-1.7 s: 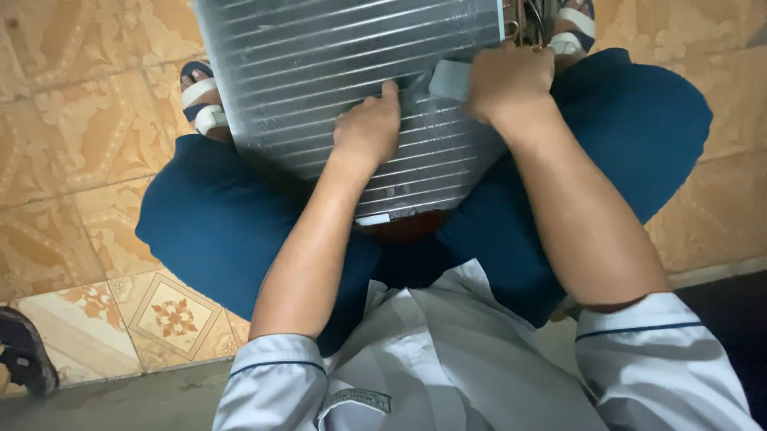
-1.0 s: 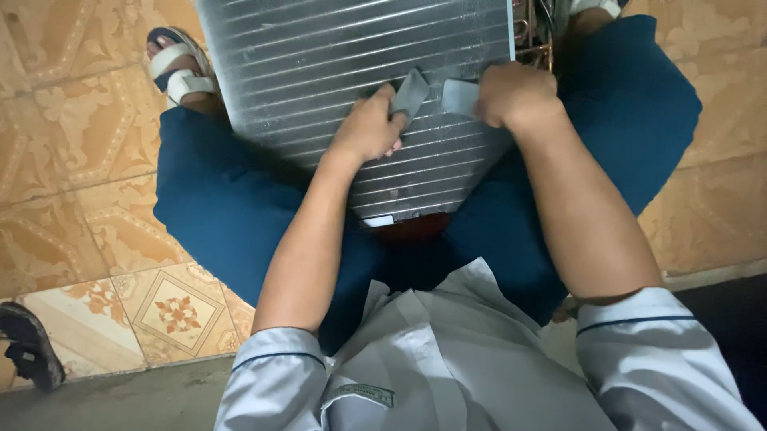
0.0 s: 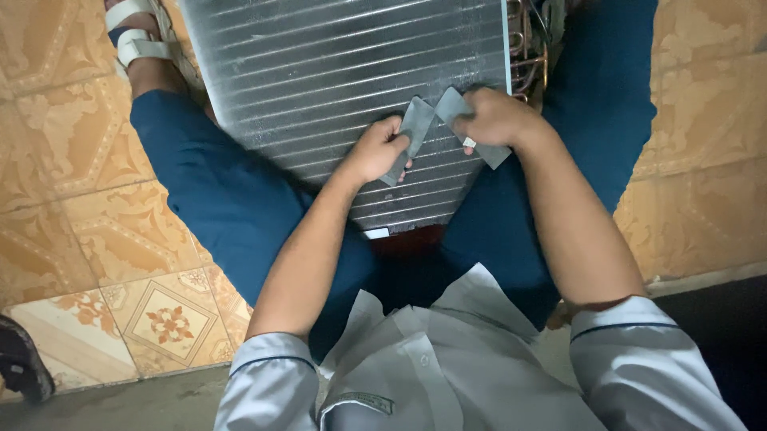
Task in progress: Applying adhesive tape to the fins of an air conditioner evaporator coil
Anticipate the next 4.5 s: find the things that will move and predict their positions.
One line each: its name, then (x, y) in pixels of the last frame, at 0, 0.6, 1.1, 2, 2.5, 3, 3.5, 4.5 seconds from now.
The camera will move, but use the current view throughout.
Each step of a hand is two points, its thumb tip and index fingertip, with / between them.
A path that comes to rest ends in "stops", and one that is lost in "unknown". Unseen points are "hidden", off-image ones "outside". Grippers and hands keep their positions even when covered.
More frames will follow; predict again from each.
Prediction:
flat grey fin comb with white label: (473, 127) (458, 85) (471, 95) (485, 113) (488, 112) (478, 120) (470, 124) (462, 129)
left hand: (410, 142)/(406, 148) (402, 144)/(410, 132) (405, 138)/(401, 128) (404, 139)/(401, 136) (400, 136)/(397, 131) (411, 135)/(420, 139) (411, 125)/(418, 104) (415, 120)/(412, 122)
right hand: (458, 127)/(468, 109) (443, 73)/(456, 78) (437, 101)/(471, 82) (457, 126)/(478, 99) (465, 124)/(479, 102) (470, 114)/(469, 107) (460, 118)/(461, 100) (455, 119)/(454, 103)

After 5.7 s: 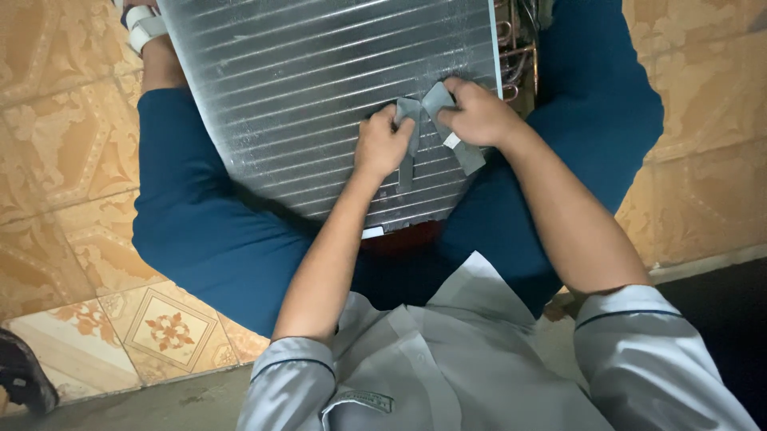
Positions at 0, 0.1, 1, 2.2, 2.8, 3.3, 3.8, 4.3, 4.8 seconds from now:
flat grey fin comb: (406, 144) (407, 143) (410, 140) (411, 142) (410, 142) (410, 142) (410, 145) (408, 145) (417, 132)
flat grey fin comb with white label: (454, 128) (454, 128) (450, 128) (453, 129) (460, 118) (460, 102) (465, 91) (473, 87) (468, 114)
left hand: (407, 124)/(404, 131) (406, 123)/(403, 129) (411, 128)/(406, 137) (409, 126)/(405, 133) (408, 124)/(406, 132) (406, 125)/(400, 135) (405, 130)/(396, 138) (404, 127)/(400, 130) (415, 110)/(410, 121)
right hand: (448, 118)/(442, 99) (447, 118)/(441, 101) (436, 116)/(441, 102) (439, 120)/(443, 100) (442, 105)/(450, 89) (447, 97)/(463, 75) (458, 82)/(460, 62) (470, 83)/(473, 53) (454, 102)/(461, 92)

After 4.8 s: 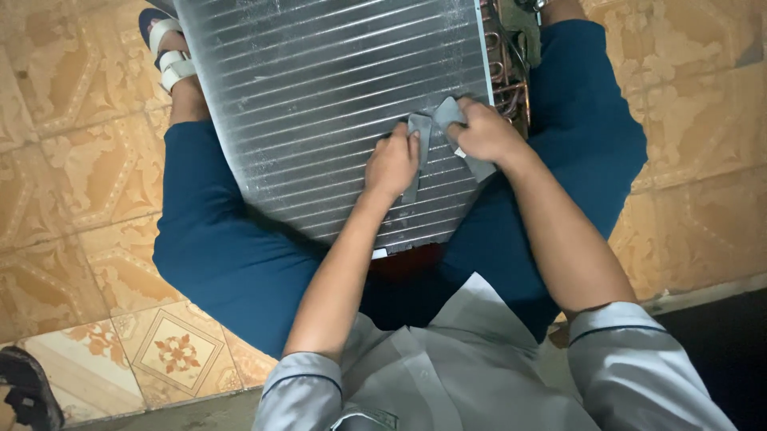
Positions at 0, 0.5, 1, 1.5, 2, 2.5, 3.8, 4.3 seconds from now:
flat grey fin comb: (415, 157) (415, 155) (409, 158) (366, 162) (391, 168) (408, 161) (401, 167) (401, 167)
flat grey fin comb with white label: (464, 139) (460, 141) (464, 137) (481, 136) (460, 155) (462, 151) (627, 66) (692, 104)
left hand: (413, 136)/(409, 145) (413, 134)/(409, 140) (406, 136)/(409, 141) (371, 150)/(375, 148) (398, 157)/(399, 147) (409, 151)/(408, 144) (274, 141)/(260, 98) (138, 206)/(142, 180)
right hand: (450, 128)/(457, 119) (449, 133)/(455, 122) (452, 128)/(454, 118) (473, 125)/(463, 109) (436, 144)/(448, 140) (443, 137)/(450, 128) (628, 23)/(631, 20) (680, 59)/(670, 66)

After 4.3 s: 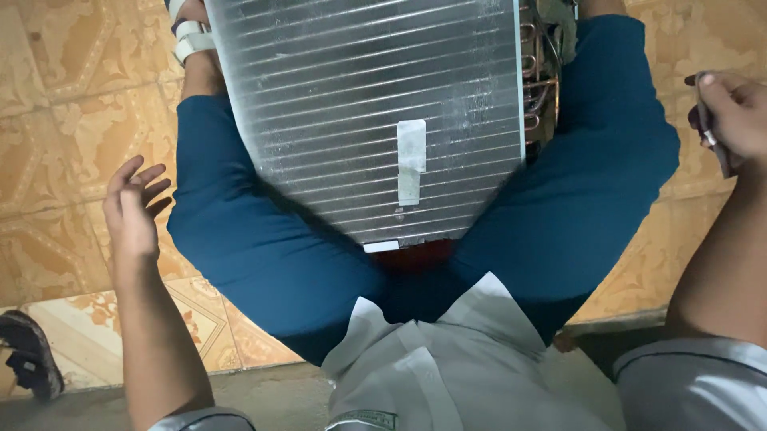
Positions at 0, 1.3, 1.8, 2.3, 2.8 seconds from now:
flat grey fin comb with white label: (715, 125) (662, 110) (647, 120) (638, 126) (661, 114)
left hand: (134, 186)/(140, 158) (206, 189)/(201, 178) (217, 191)/(220, 188) (216, 189)/(224, 186) (203, 188)/(203, 185)
right hand: (709, 77)/(697, 84) (661, 93)/(652, 98) (647, 98)/(645, 113) (636, 104)/(639, 114) (653, 92)/(668, 100)

